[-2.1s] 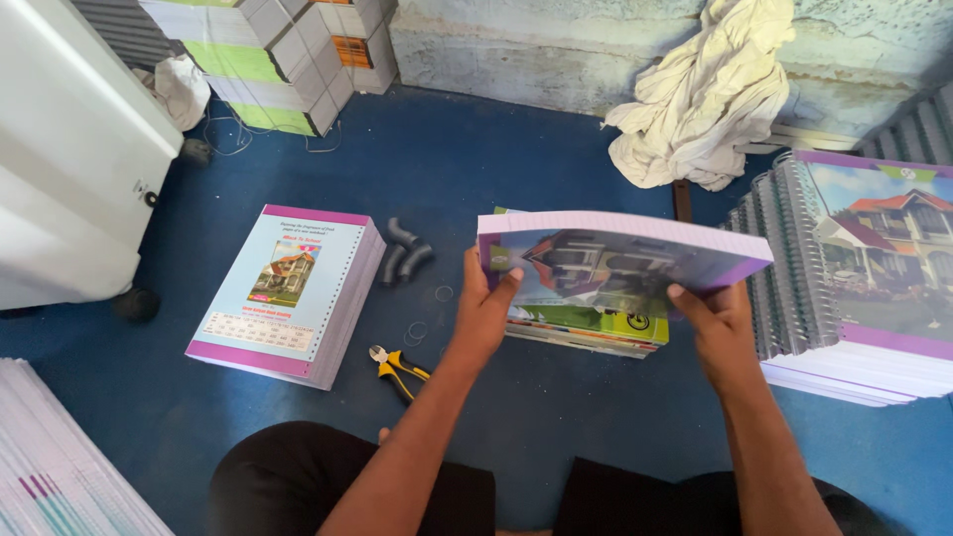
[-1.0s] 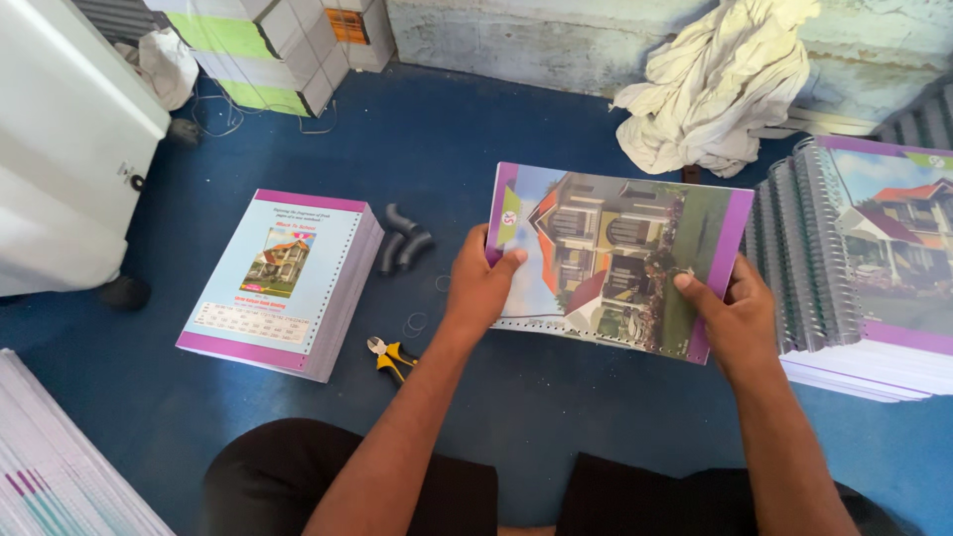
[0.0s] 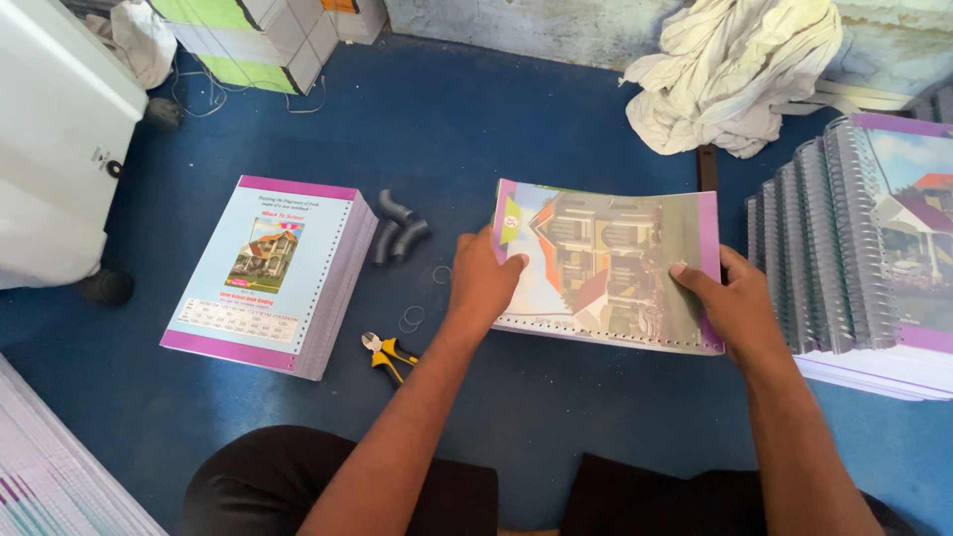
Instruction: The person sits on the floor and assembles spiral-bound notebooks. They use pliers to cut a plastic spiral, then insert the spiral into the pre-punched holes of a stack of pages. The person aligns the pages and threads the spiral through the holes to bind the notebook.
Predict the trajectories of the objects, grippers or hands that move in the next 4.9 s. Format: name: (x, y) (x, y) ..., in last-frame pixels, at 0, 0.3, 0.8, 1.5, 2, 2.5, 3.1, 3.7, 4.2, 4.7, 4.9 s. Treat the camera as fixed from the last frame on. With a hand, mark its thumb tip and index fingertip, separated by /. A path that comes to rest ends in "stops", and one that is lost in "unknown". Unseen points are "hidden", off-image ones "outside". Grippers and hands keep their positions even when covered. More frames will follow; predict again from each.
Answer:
punched page stack with purple house-picture cover: (608, 268) (606, 271) (605, 269) (606, 271) (610, 273) (616, 284) (660, 212) (653, 228) (659, 222) (642, 222) (649, 217)
left hand: (522, 259)/(505, 233) (521, 258)/(506, 233) (503, 256)/(497, 237) (504, 265)/(492, 240) (522, 280)/(498, 260) (522, 258)/(527, 271) (519, 233)/(520, 209) (530, 230)/(495, 183) (527, 232)/(519, 204) (518, 238)/(502, 193) (516, 236)/(508, 200)
right hand: (677, 272)/(679, 261) (676, 273)/(678, 263) (685, 273)/(699, 246) (681, 278)/(704, 254) (692, 274)/(696, 264) (698, 273)/(694, 264) (742, 257)/(768, 220) (723, 255)/(759, 194) (714, 247)/(747, 202) (702, 257)/(727, 211) (704, 251)/(728, 216)

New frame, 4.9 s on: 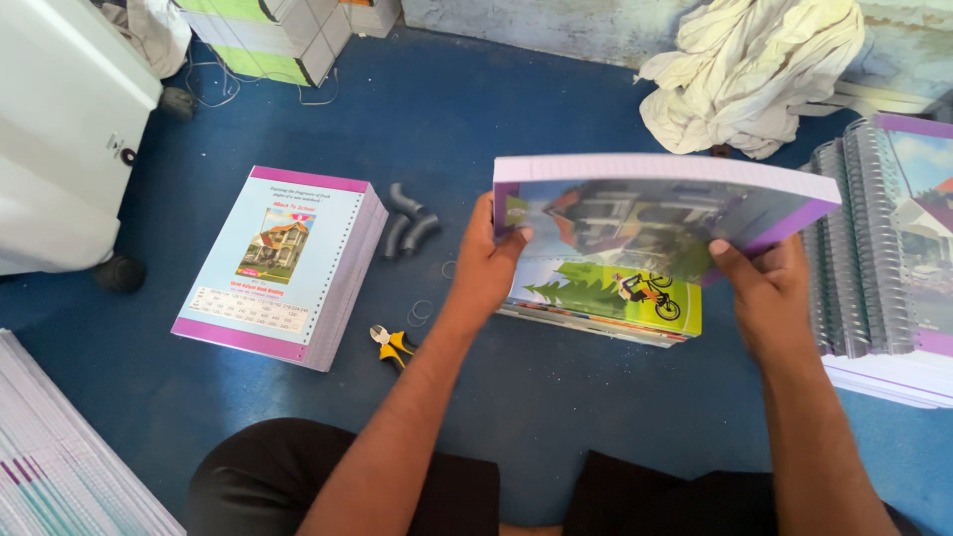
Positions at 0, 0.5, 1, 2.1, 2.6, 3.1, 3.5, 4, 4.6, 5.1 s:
punched page stack with purple house-picture cover: (660, 213) (643, 236) (625, 264) (614, 273) stops
gray plastic spiral coil: (395, 234) (395, 234) (395, 234) (395, 234) (395, 234) (395, 234) (391, 243) (367, 237) (561, 369) (572, 394)
left hand: (527, 230)/(520, 195) (532, 238)/(527, 204) (535, 252)/(530, 231) (536, 266)/(527, 241) (411, 248)/(390, 222) (399, 264)/(386, 249) (384, 253)/(382, 254) (341, 241)/(347, 240) (519, 358)/(532, 349) (576, 406)/(583, 383)
right hand: (715, 248)/(739, 213) (726, 251)/(730, 224) (701, 267)/(699, 255) (691, 275)/(693, 266) (699, 271)/(700, 258) (707, 295)/(709, 282) (708, 328)/(701, 318) (701, 361)/(694, 344) (641, 395)/(616, 376) (594, 419)/(593, 402)

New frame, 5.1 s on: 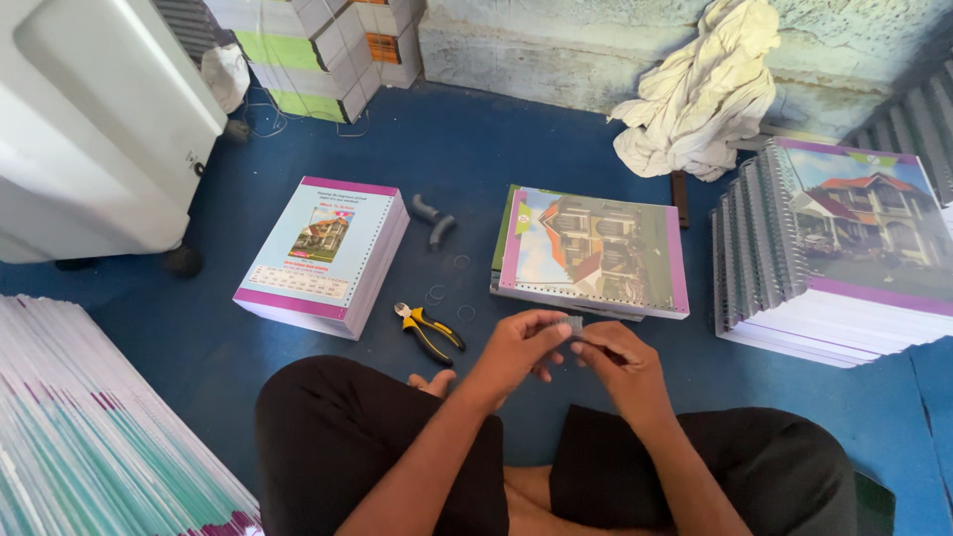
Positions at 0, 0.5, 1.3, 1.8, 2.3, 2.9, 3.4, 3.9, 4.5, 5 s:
gray plastic spiral coil: (563, 325) (565, 329) (595, 322) (572, 297) (548, 266) (529, 284) (559, 277) (597, 315) (586, 315) (596, 315)
left hand: (566, 329)/(571, 320) (577, 342)/(572, 320) (524, 325)/(540, 327) (473, 269)/(481, 279) (335, 232)/(344, 235) (261, 260)/(272, 253) (388, 237)/(394, 236) (568, 333)/(568, 330) (578, 335)/(577, 327) (585, 354)/(573, 322)
right hand: (580, 350)/(579, 338) (600, 336)/(588, 331) (673, 311)/(672, 329) (699, 300)/(697, 315) (792, 305)/(788, 313) (825, 323)/(822, 327) (774, 305)/(770, 318) (659, 303)/(647, 311) (592, 338)/(584, 325) (605, 335)/(603, 328)

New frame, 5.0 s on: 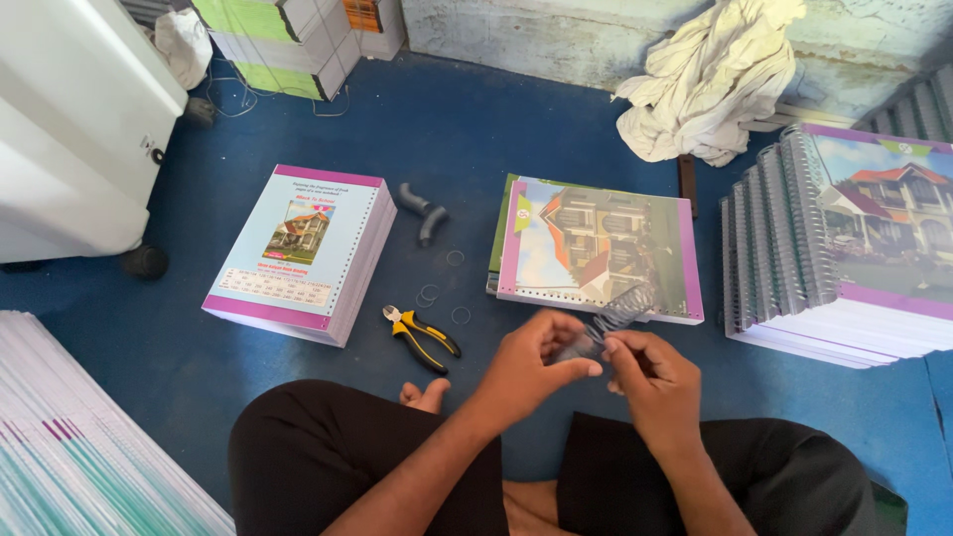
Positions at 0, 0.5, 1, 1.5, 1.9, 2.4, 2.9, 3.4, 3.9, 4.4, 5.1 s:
gray plastic spiral coil: (603, 325) (642, 332) (610, 331) (592, 313) (547, 276) (523, 282) (558, 276) (624, 330) (613, 329) (607, 319) (615, 331)
left hand: (592, 369)/(578, 332) (575, 344)/(564, 335) (514, 333)/(528, 332) (496, 284)/(506, 301) (360, 241)/(369, 249) (273, 257)/(285, 253) (373, 241)/(377, 241) (583, 363)/(586, 364) (584, 361)/(589, 348) stops
right hand: (612, 346)/(609, 337) (699, 319)/(694, 320) (702, 317)/(694, 323) (693, 319)/(687, 325) (737, 314)/(732, 322) (760, 316)/(756, 321) (750, 313)/(746, 318) (675, 318)/(668, 310) (610, 357)/(612, 345) (606, 357)/(601, 343) (624, 347)/(619, 340)

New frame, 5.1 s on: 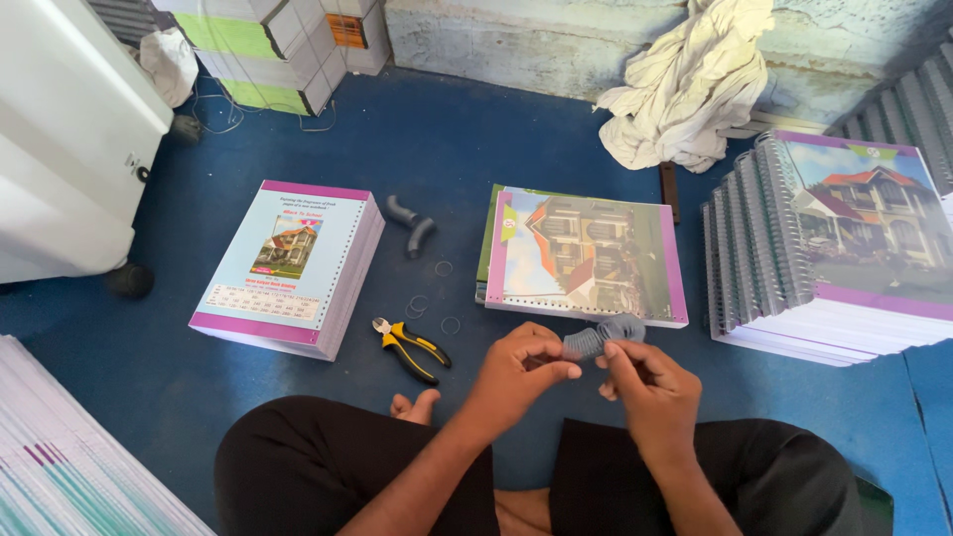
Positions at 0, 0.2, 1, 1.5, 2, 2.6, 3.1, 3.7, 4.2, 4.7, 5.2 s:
gray plastic spiral coil: (602, 337) (603, 335) (604, 340) (611, 334) (606, 334) (557, 278) (540, 285) (523, 293) (551, 286) (563, 334) (561, 335)
left hand: (576, 371)/(574, 360) (567, 359)/(569, 351) (584, 383)/(575, 359) (575, 354)/(579, 360) (549, 340)/(555, 350) (364, 236)/(371, 246) (248, 247)/(272, 251) (193, 274)/(208, 270) (347, 249)/(352, 250) (486, 325)/(496, 335) (497, 332)/(505, 330)
right hand: (610, 352)/(606, 345) (621, 346)/(614, 342) (624, 344)/(614, 345) (618, 347)/(611, 344) (634, 342)/(626, 337) (745, 316)/(732, 321) (783, 318)/(776, 317) (810, 314)/(799, 315) (725, 307)/(712, 312) (578, 348)/(575, 343) (568, 346)/(562, 345)

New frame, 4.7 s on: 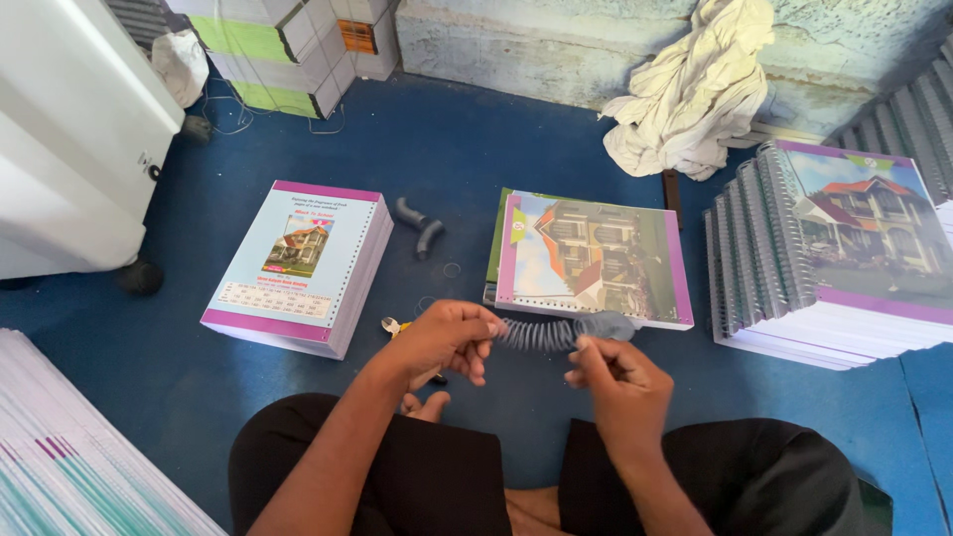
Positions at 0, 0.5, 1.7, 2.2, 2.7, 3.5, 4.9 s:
gray plastic spiral coil: (569, 332) (568, 333) (529, 282) (516, 296) (543, 286) (550, 338) (549, 336)
left hand: (494, 323)/(503, 333) (505, 329)/(513, 328) (288, 255)/(287, 261) (196, 297)/(203, 291) (332, 246)/(321, 254) (517, 299)/(513, 318) (535, 351)/(541, 325)
right hand: (584, 345)/(580, 341) (574, 343)/(568, 342) (733, 305)/(720, 313) (797, 317)/(783, 321) (726, 310)/(715, 320) (556, 345)/(558, 344) (565, 357)/(563, 346)

